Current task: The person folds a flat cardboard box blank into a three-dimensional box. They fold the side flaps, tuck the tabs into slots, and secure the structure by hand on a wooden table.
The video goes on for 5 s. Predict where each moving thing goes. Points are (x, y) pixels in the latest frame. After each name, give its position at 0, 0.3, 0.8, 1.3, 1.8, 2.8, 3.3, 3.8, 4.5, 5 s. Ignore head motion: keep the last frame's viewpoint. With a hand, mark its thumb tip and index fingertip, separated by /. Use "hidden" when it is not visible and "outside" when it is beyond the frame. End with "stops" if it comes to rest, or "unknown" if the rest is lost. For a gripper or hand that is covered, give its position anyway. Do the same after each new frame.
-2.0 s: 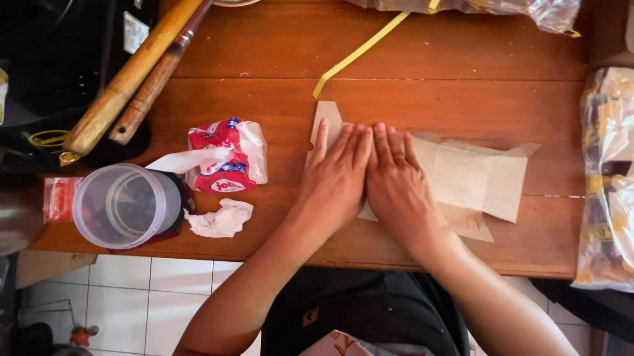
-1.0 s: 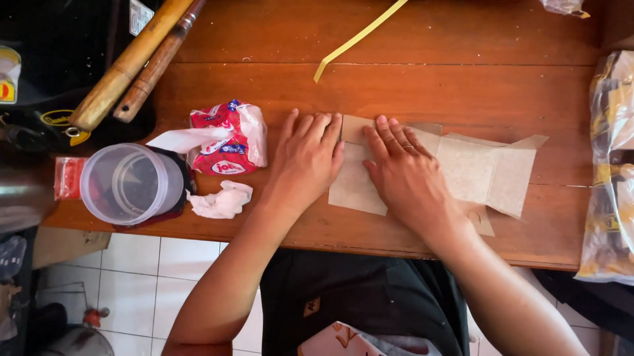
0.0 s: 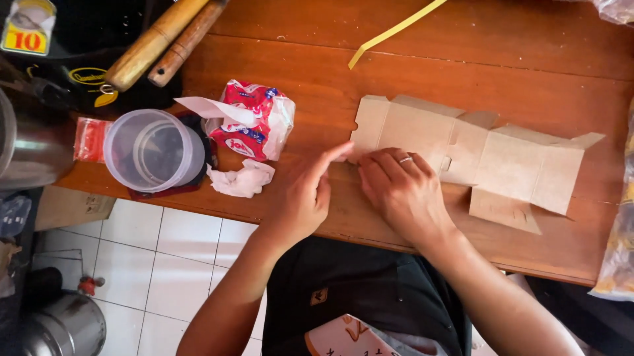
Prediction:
brown cardboard box blank: (466, 153) (469, 152) (476, 143) (475, 133) (478, 128) (475, 132) (469, 134) (468, 161) (468, 122) (468, 129)
left hand: (326, 174)/(355, 145) (351, 166)/(359, 150) (361, 154)/(359, 140) (369, 147)/(362, 118) (364, 153)/(385, 155) (401, 167)/(403, 132) (423, 194)/(421, 165) (417, 181)/(469, 166) (406, 197)/(440, 177) (415, 198)/(407, 197)
right hand: (360, 170)/(366, 167) (369, 168)/(370, 164) (379, 157)/(382, 149) (386, 162)/(397, 152) (466, 169)/(457, 159) (436, 170)/(443, 153) (430, 179)/(458, 154) (496, 167)/(508, 158) (518, 150)/(517, 158) (520, 185)/(517, 160)

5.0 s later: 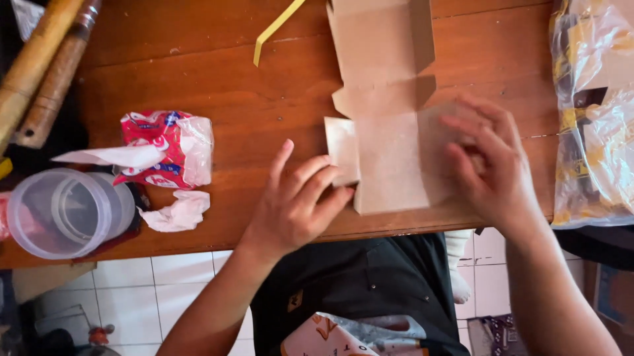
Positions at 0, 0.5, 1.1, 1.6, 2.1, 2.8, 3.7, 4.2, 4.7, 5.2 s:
brown cardboard box blank: (386, 104) (388, 107) (391, 94) (384, 137) (380, 136) (381, 98) (386, 161) (394, 165) (398, 157) (405, 81)
left hand: (351, 190)/(343, 191) (341, 190)/(344, 191) (378, 162)/(352, 137) (313, 175)/(347, 162) (319, 175)/(347, 163) (355, 148)/(312, 130) (308, 171)/(347, 155) (327, 172)/(369, 164) (336, 144)/(365, 141) (369, 136)/(329, 98)
right hand: (453, 147)/(445, 122) (444, 204)/(426, 178) (408, 161)/(431, 137) (439, 223)/(442, 222) (435, 199)/(414, 155) (398, 148)/(445, 148) (447, 190)/(437, 202) (471, 177)/(423, 159) (457, 151)/(425, 142) (420, 133)/(465, 130)

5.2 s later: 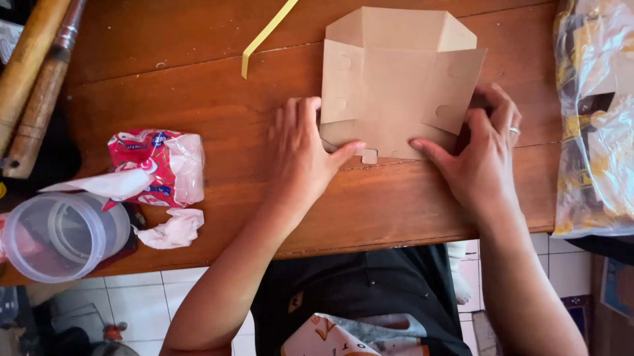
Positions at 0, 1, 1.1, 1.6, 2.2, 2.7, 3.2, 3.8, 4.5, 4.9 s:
brown cardboard box blank: (398, 91) (372, 187) (374, 183) (372, 137) (373, 161) (374, 183) (377, 188) (363, 120) (393, 44) (348, 50)
left hand: (363, 148)/(320, 110) (316, 140)/(294, 112) (323, 137)/(304, 110) (301, 99)/(292, 62) (334, 67)/(324, 38) (327, 112)/(342, 94) (358, 117)/(347, 88) (293, 70)/(289, 57) (353, 102)/(359, 88) (390, 95)/(377, 63)
right hand: (415, 143)/(462, 140) (422, 142)/(437, 116) (417, 139)/(430, 115) (437, 101)/(460, 40) (402, 66)/(411, 53) (409, 101)/(394, 89) (397, 109)/(394, 91) (457, 41)/(479, 2) (445, 47)/(461, 33) (393, 101)/(411, 56)

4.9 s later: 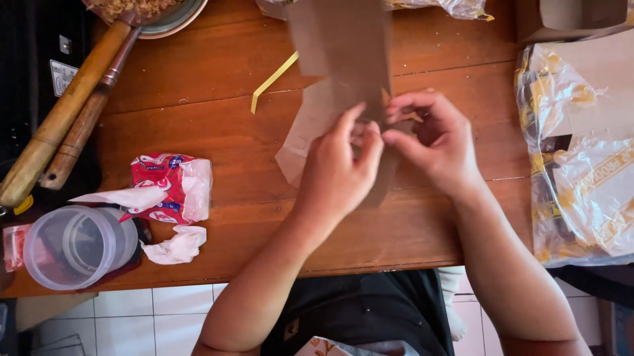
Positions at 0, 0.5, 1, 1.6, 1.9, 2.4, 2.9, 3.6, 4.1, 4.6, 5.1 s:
brown cardboard box blank: (342, 94) (336, 91) (310, 100) (311, 136) (317, 190) (303, 187) (293, 175) (294, 171) (296, 174) (296, 161) (273, 139)
left hand: (375, 130)/(366, 105) (359, 95)/(359, 114) (343, 129)/(340, 136) (335, 154)/(335, 147) (342, 175)/(332, 175) (350, 159)/(342, 158) (325, 166)/(320, 164) (330, 168)/(326, 164) (332, 170)/(328, 165) (333, 170)/(331, 164) (382, 169)/(377, 157)
right hand: (380, 136)/(394, 100) (353, 160)/(363, 138) (359, 160)/(359, 157) (365, 138)/(374, 140) (366, 136)/(371, 142) (362, 149)/(367, 144) (362, 149)/(366, 143) (369, 148)/(373, 141) (367, 149)/(374, 139) (364, 150)/(358, 143) (337, 170)/(344, 121)

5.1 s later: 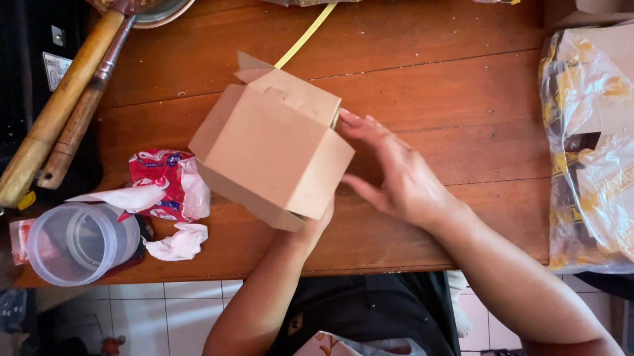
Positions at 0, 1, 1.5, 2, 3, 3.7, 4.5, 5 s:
brown cardboard box blank: (272, 143) (358, 205) (368, 193) (371, 177) (374, 73) (370, 82) (404, 94) (402, 106)
left hand: (387, 175)/(382, 163) (310, 225)/(316, 173) (331, 218)/(326, 160) (321, 184)/(334, 155) (310, 116)/(307, 95) (319, 123)/(314, 86) (347, 133)/(345, 123) (341, 137)/(348, 136)
right hand: (339, 178)/(346, 128) (410, 179)/(403, 166) (427, 216)/(431, 175) (402, 189)/(415, 173) (442, 57)/(429, 71) (419, 92)/(435, 78) (379, 114)/(372, 122) (362, 148)/(364, 144)

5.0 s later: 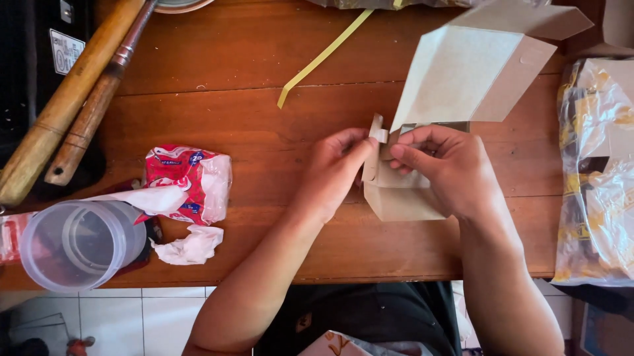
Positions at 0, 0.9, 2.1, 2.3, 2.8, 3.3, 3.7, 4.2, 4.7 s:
brown cardboard box blank: (441, 114) (430, 114) (426, 119) (419, 118) (399, 110) (416, 102) (407, 98) (415, 84) (421, 90)
left hand: (377, 141)/(381, 139) (377, 142)/(374, 145) (390, 144)/(387, 147) (380, 143)/(377, 154) (359, 133)/(356, 137) (400, 160)/(406, 151) (431, 201)/(414, 198) (404, 156)/(396, 152) (410, 158)/(403, 152)
right hand: (394, 153)/(396, 148) (394, 147)/(396, 144) (390, 143)/(386, 151) (385, 147)/(378, 151) (445, 185)/(489, 144) (443, 177)/(460, 186) (441, 161)/(432, 181) (422, 161)/(417, 168) (411, 159)/(414, 165)

